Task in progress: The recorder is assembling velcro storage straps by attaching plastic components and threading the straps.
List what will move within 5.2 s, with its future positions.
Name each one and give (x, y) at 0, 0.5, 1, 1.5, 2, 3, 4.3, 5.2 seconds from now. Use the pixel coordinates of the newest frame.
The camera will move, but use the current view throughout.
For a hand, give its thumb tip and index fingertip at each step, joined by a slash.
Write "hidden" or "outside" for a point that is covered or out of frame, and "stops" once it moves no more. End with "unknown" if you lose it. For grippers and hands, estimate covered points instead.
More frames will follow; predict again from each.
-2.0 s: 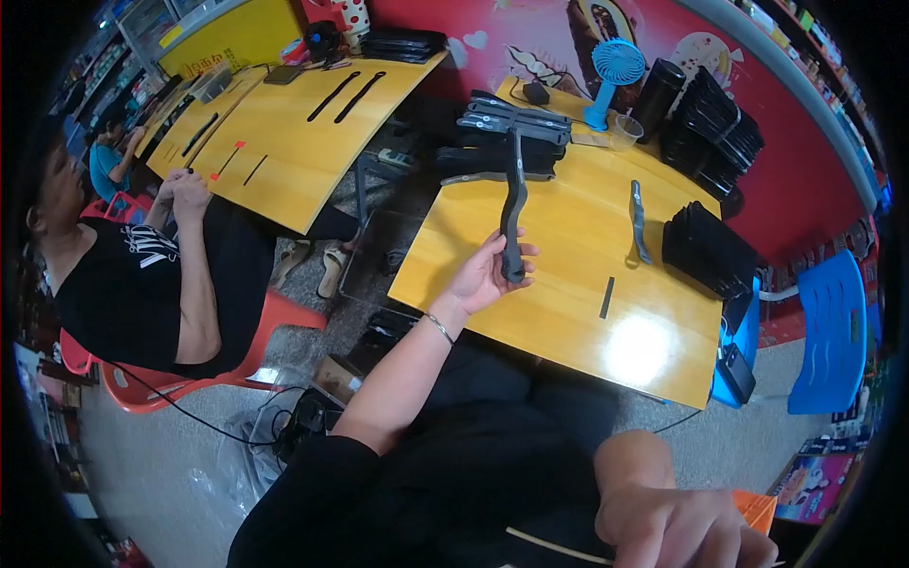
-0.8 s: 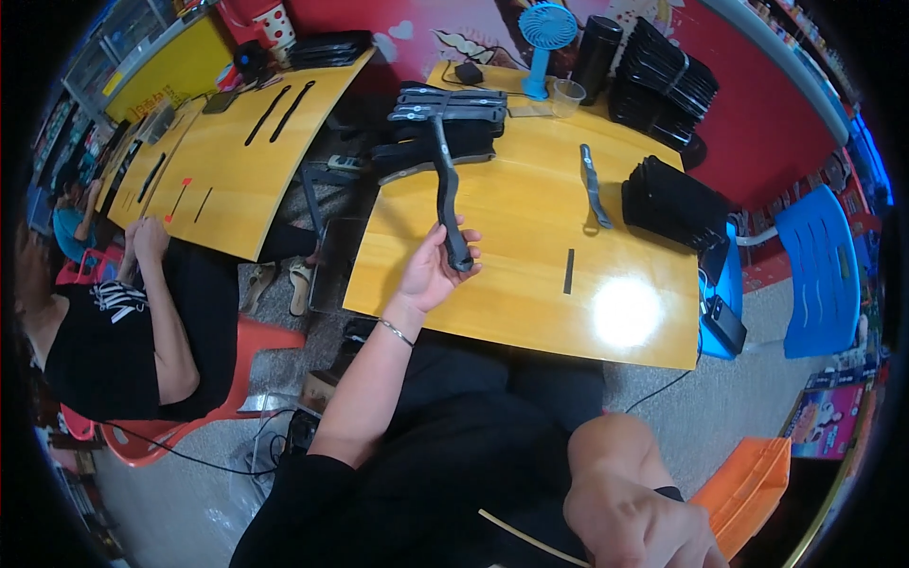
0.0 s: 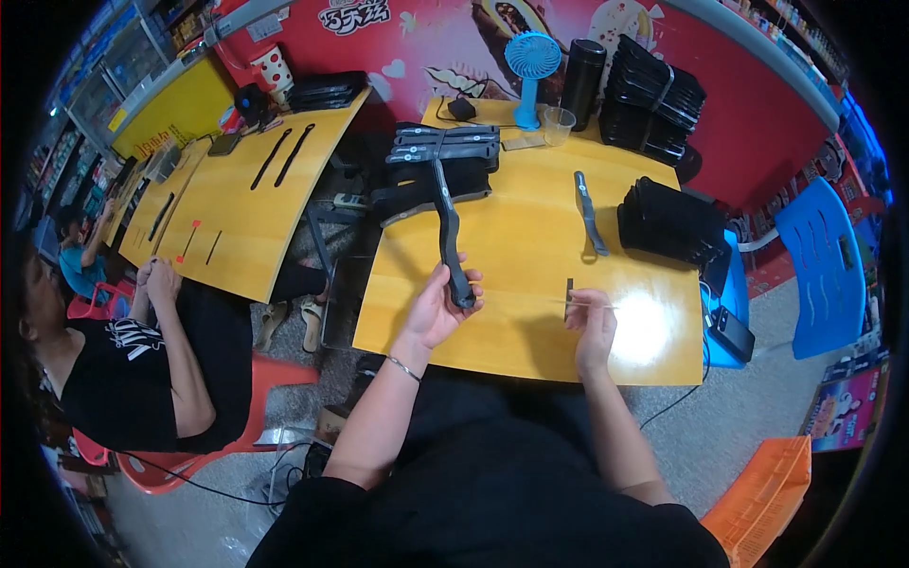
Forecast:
bundle of black velcro straps: (449, 231) (458, 239) (469, 244) (484, 281) (490, 258) (482, 252) (482, 253) (448, 244)
thin wooden stick: (585, 304) (567, 312) (602, 301) (548, 361) (565, 335) (572, 340) (564, 332) (536, 328)
left hand: (446, 263)/(465, 254) (452, 270)/(475, 261) (458, 273)/(483, 264) (493, 342)/(501, 304) (508, 301)/(510, 274) (497, 296)/(500, 269) (500, 298)/(500, 267) (493, 291)/(500, 262)
right hand: (600, 293)/(576, 296) (556, 300)/(556, 296) (590, 294)/(576, 294) (559, 358)/(550, 348) (565, 331)/(563, 328) (563, 332)/(563, 331) (563, 331)/(561, 327) (553, 331)/(543, 304)

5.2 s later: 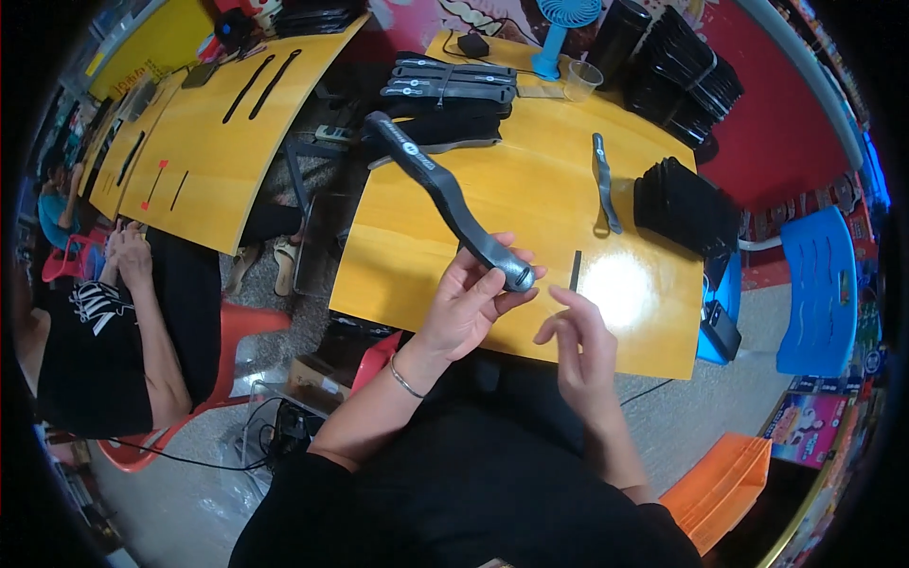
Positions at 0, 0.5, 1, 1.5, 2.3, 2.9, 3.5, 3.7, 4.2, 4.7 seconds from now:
bundle of black velcro straps: (452, 203) (413, 219) (402, 234) (397, 178) (396, 190) (442, 202) (460, 216) (466, 228) (542, 267) (467, 241)
thin wooden stick: (542, 309) (524, 308) (515, 303) (501, 268) hidden hidden hidden hidden hidden hidden
left hand: (502, 266)/(512, 231) (503, 285)/(493, 248) (504, 290)/(486, 254) (475, 245)/(462, 211) (483, 266)/(466, 214) (497, 299)/(497, 245) (508, 309)/(505, 259) (511, 317)/(509, 263) (507, 350)/(525, 313) (503, 323)/(506, 298)
right hand: (564, 318)/(558, 289) (535, 315)/(531, 281) (534, 310)/(528, 282) (513, 276)/(507, 246) (507, 269)/(501, 252) (512, 306)/(508, 277) (523, 317)/(522, 308) (525, 318)/(521, 314) (563, 298)/(560, 298) (501, 362)/(521, 302)

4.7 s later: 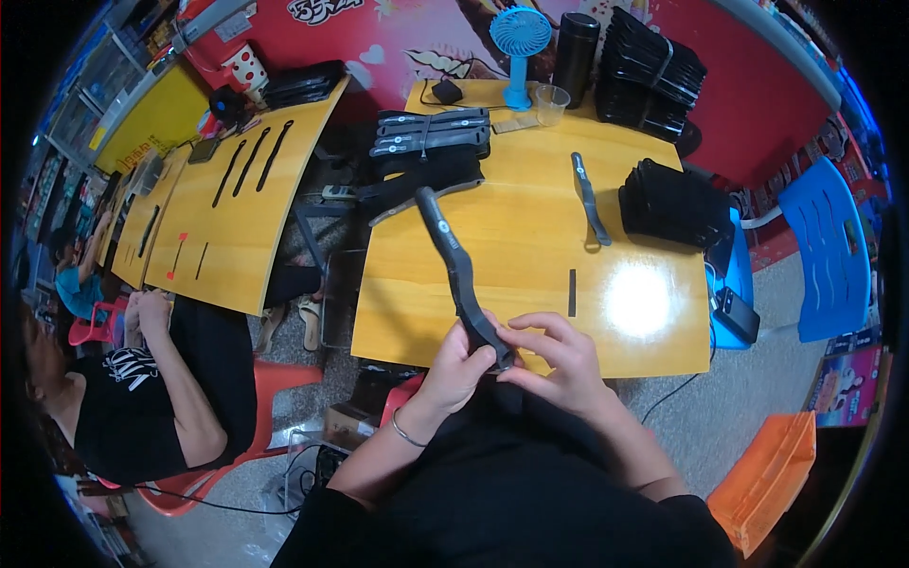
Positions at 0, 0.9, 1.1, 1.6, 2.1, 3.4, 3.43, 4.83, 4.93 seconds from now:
bundle of black velcro straps: (462, 277) (508, 337) (482, 361) (437, 310) (450, 296) (507, 281) (519, 297) (425, 271) (431, 274)
thin wooden stick: hidden hidden hidden (555, 229) (592, 222) hidden hidden (583, 220) (582, 218)
black velcro strap with buckle: (588, 199) (588, 199) (588, 199) (588, 199) (600, 195) (607, 200) stops
black velcro strap with buckle: hidden (557, 295) (620, 244) (531, 174) (607, 173) (607, 173) (607, 173) (587, 189) (588, 190)
left hand: (505, 345)/(505, 322) (487, 379)/(486, 387) (443, 401)/(442, 409) (425, 360)/(428, 370) (440, 350)/(444, 358) (510, 324)/(520, 331) (523, 326)/(538, 328) (448, 304)/(455, 325) (451, 308)/(457, 329)
right hand: (505, 380)/(513, 323) (618, 271)/(609, 264) (709, 167)/(700, 155) (554, 220)/(555, 210) (596, 222)/(603, 212) (553, 197)/(557, 182) (528, 206)/(531, 190) (589, 217)/(594, 214) (584, 218)/(589, 218)

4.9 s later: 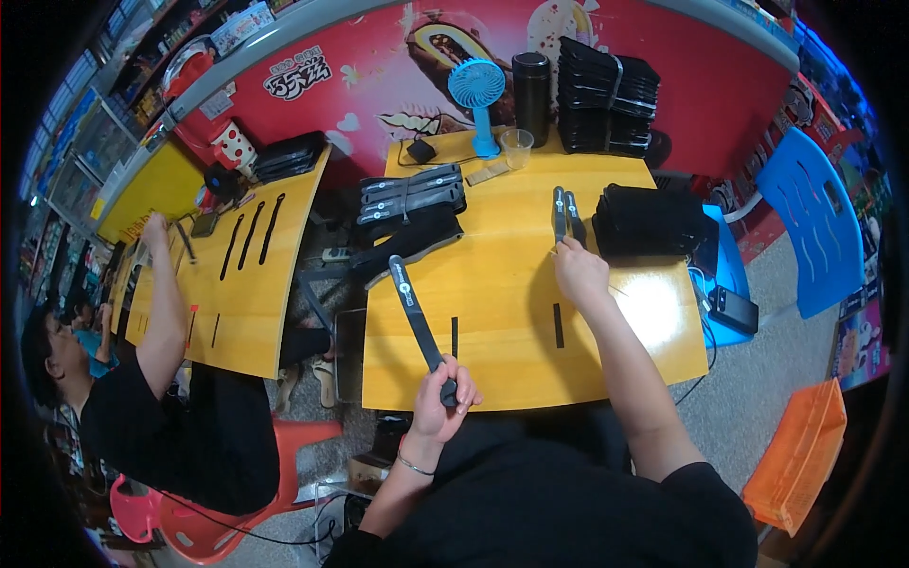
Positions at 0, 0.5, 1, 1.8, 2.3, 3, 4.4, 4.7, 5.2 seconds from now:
bundle of black velcro straps: (422, 331) (427, 329) (412, 327) (398, 336) (406, 340) (406, 337) (473, 304) (445, 308) (496, 359)
thin wooden stick: (560, 254) (559, 264) (542, 295) (496, 372) hidden hidden hidden hidden hidden
left hand: (444, 358)/(452, 376) (439, 354)/(457, 372) (468, 356)/(473, 333) (481, 363)/(466, 330) (489, 365)/(463, 324) (488, 368)/(463, 318) (481, 383)/(491, 356) (475, 367)/(487, 368) (478, 395)/(492, 391)
right hand: (561, 253)/(567, 253) (562, 261)/(565, 256) (541, 338)/(529, 318) (505, 372)/(495, 347) (509, 364)/(497, 352) (504, 355)/(494, 349) (498, 368)/(497, 362) (494, 376)/(496, 369) (665, 288)/(661, 269)

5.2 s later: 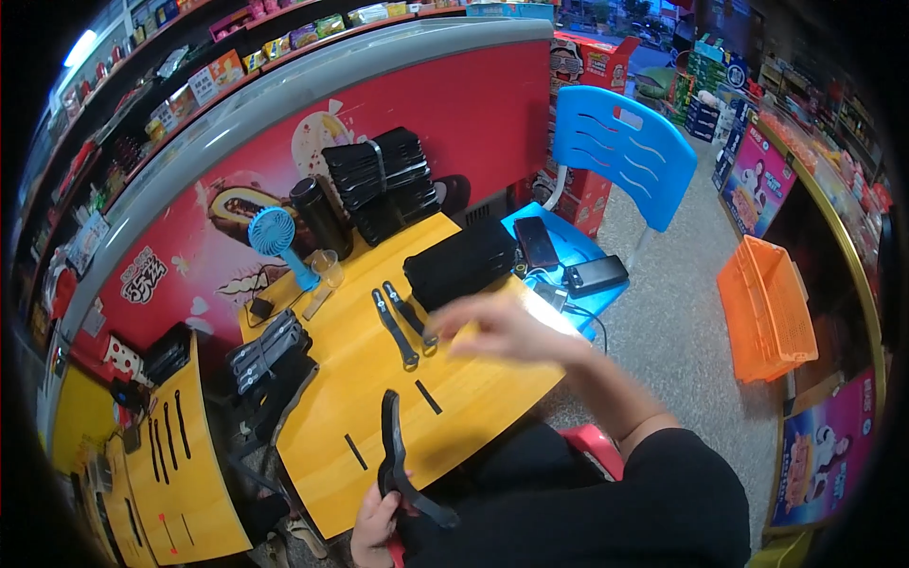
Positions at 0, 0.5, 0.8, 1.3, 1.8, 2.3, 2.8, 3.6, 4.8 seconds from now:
bundle of black velcro straps: (393, 452) (356, 432) (346, 430) (396, 474) (307, 514) (283, 480) (272, 469) (289, 469) (308, 466)
black velcro strap with buckle: (409, 490) (378, 458) (370, 452) (394, 445) (477, 191) (645, 161) (354, 317) (368, 346) (372, 340)
left hand: (396, 486)/(408, 477) (364, 465)/(373, 451) (361, 464)/(369, 450) (371, 513)/(382, 503) (306, 539)/(319, 529) (289, 500)/(303, 487) (279, 498)/(293, 483) (298, 494)/(309, 480) (324, 482)/(329, 457)
right hand: (464, 329)/(456, 315) (567, 212)/(564, 169) (433, 472)/(385, 441) (427, 374)/(417, 377) (521, 159)/(521, 123) (664, 131)/(675, 118) (367, 283)/(364, 281) (388, 370)/(390, 350) (401, 353)/(386, 343)

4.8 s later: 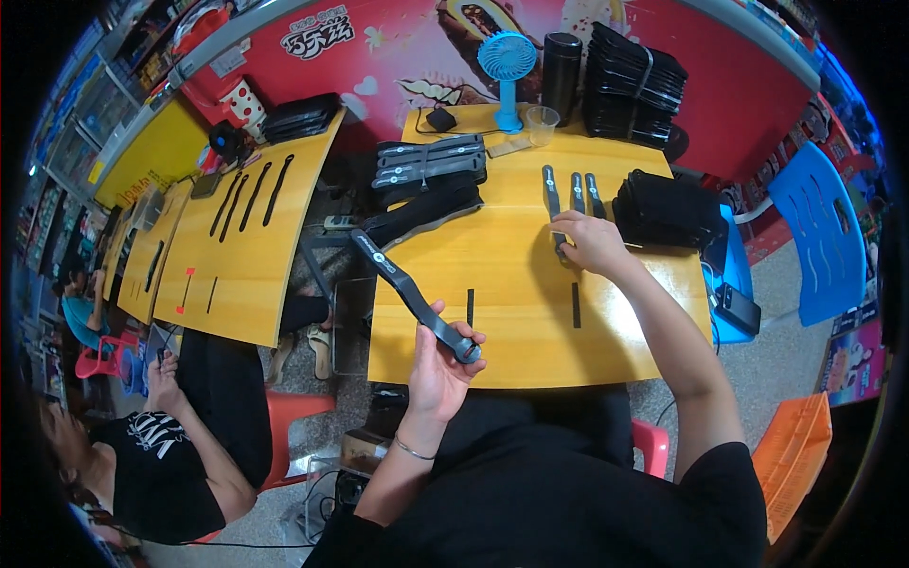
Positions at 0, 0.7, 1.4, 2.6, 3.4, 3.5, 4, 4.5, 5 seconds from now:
bundle of black velcro straps: (413, 298) (434, 283) (431, 287) (390, 320) (418, 369) (415, 371) (451, 292) (477, 296) (515, 271)
thin wooden stick: (605, 241) (601, 242) hidden (506, 361) hidden hidden hidden (514, 366) hidden
left hand: (421, 325)/(443, 301) (461, 329)/(471, 302) (482, 336)/(474, 294) (484, 350)/(465, 322) (495, 342)/(478, 319) (495, 340)/(477, 313) (501, 350)/(489, 310) (496, 372)/(500, 340) (511, 356)/(514, 335)
right hand: (569, 243)/(559, 225) (579, 232)/(567, 227) (634, 242)/(611, 213) (513, 364)/(502, 334) (510, 339)/(501, 321) (510, 336)/(502, 323) (519, 342)/(512, 336) (524, 358)/(517, 355) (527, 349)/(522, 344)

